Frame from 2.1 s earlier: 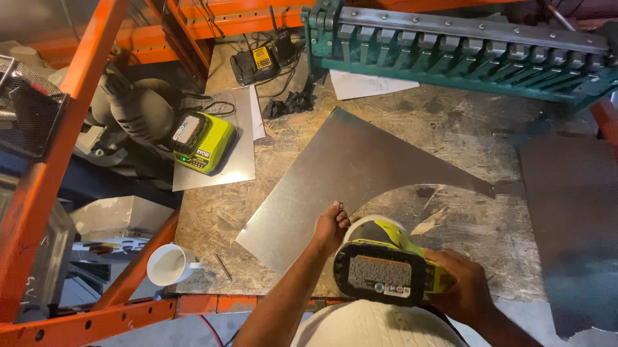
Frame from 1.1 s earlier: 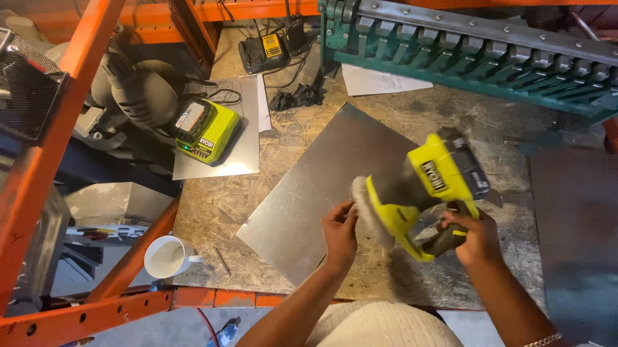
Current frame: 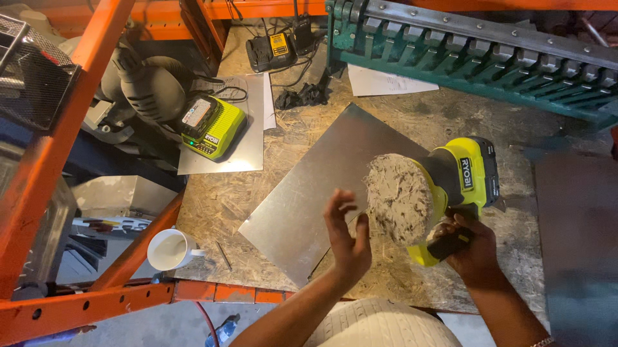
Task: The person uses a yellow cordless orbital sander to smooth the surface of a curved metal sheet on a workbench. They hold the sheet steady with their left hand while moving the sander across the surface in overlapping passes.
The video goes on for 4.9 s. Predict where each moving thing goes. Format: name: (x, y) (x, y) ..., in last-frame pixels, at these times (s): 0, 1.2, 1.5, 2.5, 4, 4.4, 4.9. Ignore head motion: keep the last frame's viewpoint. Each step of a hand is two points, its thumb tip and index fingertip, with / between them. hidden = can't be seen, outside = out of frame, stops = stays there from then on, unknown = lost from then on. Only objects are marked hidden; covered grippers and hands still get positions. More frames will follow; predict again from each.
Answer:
yellow cordless orbital sander: (435, 193) (425, 196) (415, 185) (440, 172) (423, 144) (411, 132) (386, 137)
left hand: (365, 215)/(340, 189) (374, 207)/(362, 180) (390, 193)/(365, 187) (324, 205)/(301, 187) (299, 214)/(296, 194) stops
right hand: (452, 214)/(448, 212) (445, 220)/(441, 212) (433, 207)/(440, 206) (467, 187)/(441, 194) (427, 168)/(434, 179) (415, 158)/(421, 159) (381, 179)/(391, 183)

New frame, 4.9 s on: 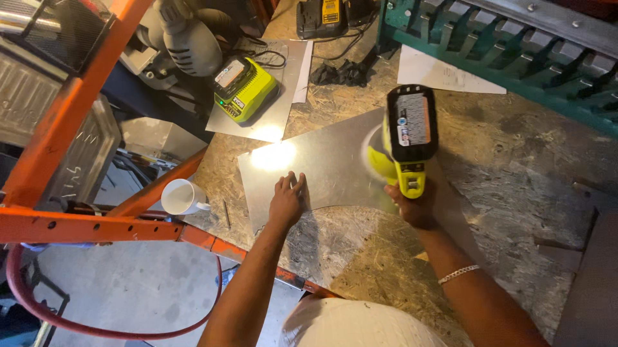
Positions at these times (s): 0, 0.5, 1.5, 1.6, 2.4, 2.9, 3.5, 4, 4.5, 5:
yellow cordless orbital sander: (404, 141) (412, 155) (409, 161) (415, 160) (427, 177) (416, 168) (451, 191) (481, 221) (502, 246) (521, 276)
metal sheet with curved cutout: (351, 166) (355, 166) (355, 166) (357, 166) (363, 167) (363, 167) (372, 168) stops
right hand: (384, 185)/(394, 193) (397, 195)/(407, 203) (413, 186)/(421, 194) (418, 191)/(425, 198) (422, 213)/(430, 215) (397, 204)/(409, 203) (443, 231)/(454, 235) (475, 265)/(484, 271) (494, 294)/(501, 296) (509, 327)/(515, 329)

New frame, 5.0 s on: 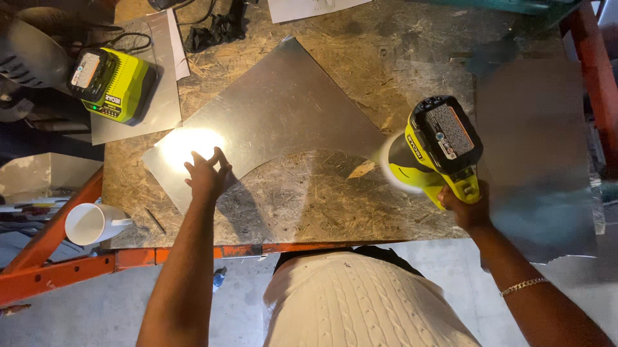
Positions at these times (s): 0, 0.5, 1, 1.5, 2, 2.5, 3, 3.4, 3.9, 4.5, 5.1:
yellow cordless orbital sander: (432, 151) (414, 142) (395, 131) (390, 120) (372, 110) (355, 100) (341, 90) (324, 73) (305, 42) (274, 41) (297, 69)
metal sheet with curved cutout: (282, 112) (283, 112) (280, 111) (276, 111) (273, 112) (271, 111) (271, 112) (269, 114) (267, 115) (264, 117) (262, 119)
left hand: (227, 167)/(220, 149) (228, 166)/(221, 149) (228, 166)/(220, 149) (226, 165)/(220, 148) (227, 164)/(206, 150) stops
right hand: (437, 197)/(442, 197) (422, 186)/(427, 188) (402, 173)/(407, 177) (397, 161)/(399, 162) (380, 149)/(386, 154) (364, 137)/(372, 139) (354, 128)/(360, 129) (336, 109)/(343, 112) (316, 79)/(325, 83) (288, 76)/(297, 78) (311, 104)/(319, 106)

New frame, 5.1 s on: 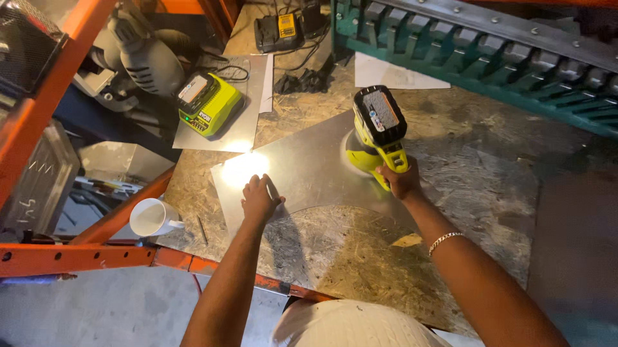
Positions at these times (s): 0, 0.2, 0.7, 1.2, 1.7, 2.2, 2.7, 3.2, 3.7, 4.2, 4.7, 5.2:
yellow cordless orbital sander: (374, 135) (384, 145) (399, 169) (424, 189) (446, 209) (445, 207) (419, 192) (399, 175) (382, 155) (374, 126) (367, 108) (347, 109)
metal sheet with curved cutout: (326, 167) (327, 166) (332, 167) (337, 167) (339, 169) (340, 169) (339, 168) (335, 166) (329, 165) (326, 164) (321, 163) (315, 166)
left hand: (283, 199)/(268, 177) (282, 199)/(269, 180) (282, 200)/(270, 186) (283, 200)/(270, 187) (283, 201)/(269, 188) (283, 200)/(270, 188) (282, 200)/(268, 186) (282, 200)/(270, 187) (279, 200)/(264, 176) (267, 186)/(266, 178) stops
right hand: (377, 168)/(384, 172) (386, 177)/(393, 181) (404, 203)/(409, 208) (424, 224)/(432, 230) (449, 247)/(454, 252) (446, 245)/(450, 252) (422, 228)/(424, 234) (402, 209)/(408, 217) (382, 187)/(389, 191) (373, 157)/(378, 164) (366, 138)/(370, 144) (348, 138)/(353, 145)

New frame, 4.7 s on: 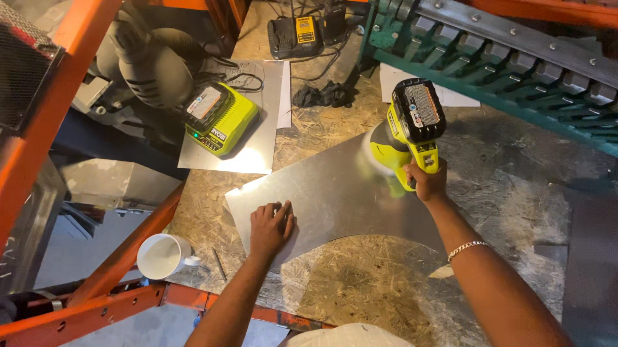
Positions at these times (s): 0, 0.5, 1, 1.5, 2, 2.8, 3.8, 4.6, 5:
yellow cordless orbital sander: (408, 134) (386, 135) (396, 156) (413, 182) (427, 209) (421, 210) (398, 172) (368, 144) (362, 148)
left hand: (291, 217)/(289, 204) (289, 217)/(283, 206) (287, 217)/(282, 211) (289, 217)/(281, 226) (288, 218)/(280, 227) (286, 219)/(280, 229) (286, 216)/(279, 225) stops
right hand: (404, 166)/(409, 173) (385, 167)/(393, 175) (395, 189)/(403, 194) (411, 216)/(417, 224) (423, 243)/(427, 253) (418, 244)/(423, 251) (394, 207)/(400, 210) (369, 178)/(375, 184) (364, 183)/(370, 189)

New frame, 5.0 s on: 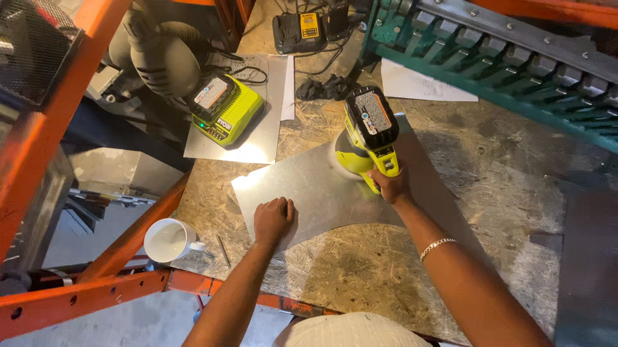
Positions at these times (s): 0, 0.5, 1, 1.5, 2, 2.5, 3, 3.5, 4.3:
yellow cordless orbital sander: (366, 138) (382, 155) (398, 174) (408, 191) (397, 194) (384, 174) (374, 145) (354, 135) (357, 163)
right hand: (367, 172)/(374, 177) (383, 187)/(391, 197) (399, 208)/(405, 217) (409, 225)/(414, 231) (398, 228)/(405, 237) (387, 207)/(396, 217) (376, 178)/(383, 184) (357, 169)/(364, 175) (363, 197)/(373, 203)

